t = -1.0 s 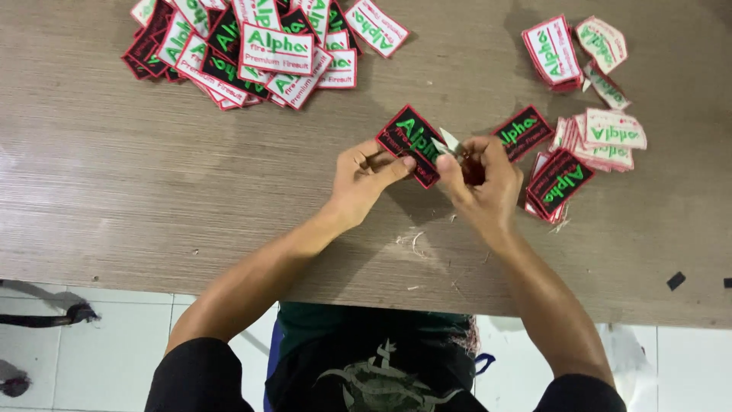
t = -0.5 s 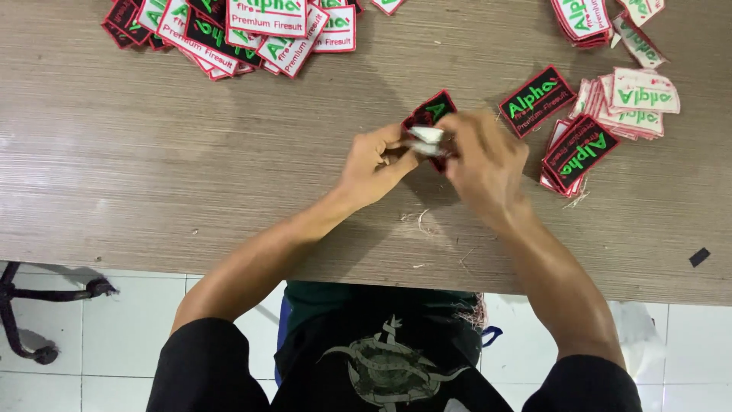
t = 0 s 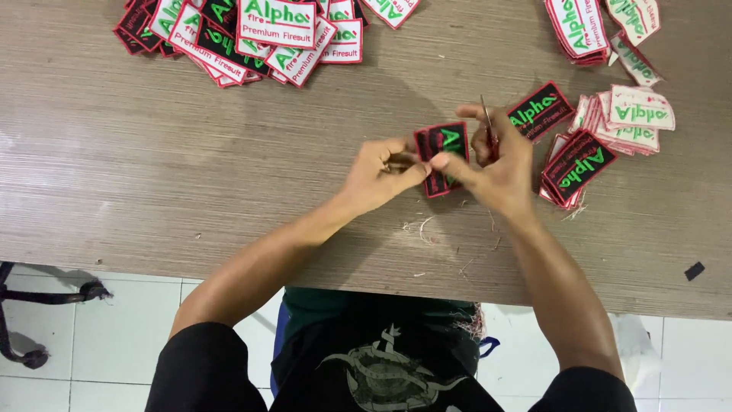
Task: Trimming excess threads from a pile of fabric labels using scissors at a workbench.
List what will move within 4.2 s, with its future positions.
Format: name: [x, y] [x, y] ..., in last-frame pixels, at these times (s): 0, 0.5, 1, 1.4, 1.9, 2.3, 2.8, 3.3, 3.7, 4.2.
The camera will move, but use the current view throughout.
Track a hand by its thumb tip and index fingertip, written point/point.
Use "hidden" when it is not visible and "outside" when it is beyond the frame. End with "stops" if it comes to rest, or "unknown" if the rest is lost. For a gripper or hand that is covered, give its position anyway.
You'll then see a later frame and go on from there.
black Alpha fabric label with red border: [443, 158] [427, 168] [423, 132] [429, 112] [410, 164] [418, 182] [421, 190] [415, 171] [413, 156] [415, 158]
red-handled thread snips: [489, 133] [480, 140] [479, 129] [481, 123] [484, 130] [486, 129] [490, 130] [481, 134] [473, 138] [459, 142]
left hand: [427, 169]/[432, 154] [424, 149]/[426, 142] [417, 137]/[418, 125] [370, 96]/[375, 74] [419, 146]/[414, 110] [420, 169]/[421, 128] [427, 179]/[424, 114] [418, 156]/[410, 147] [415, 143]/[409, 133] [409, 133]/[411, 122]
right hand: [436, 153]/[463, 116] [444, 140]/[453, 133] [456, 122]/[460, 137] [455, 122]/[463, 132] [438, 137]/[449, 119] [458, 129]/[460, 136] [461, 127]/[462, 126] [500, 108]/[488, 123] [455, 130]/[466, 136] [446, 137]/[459, 141]

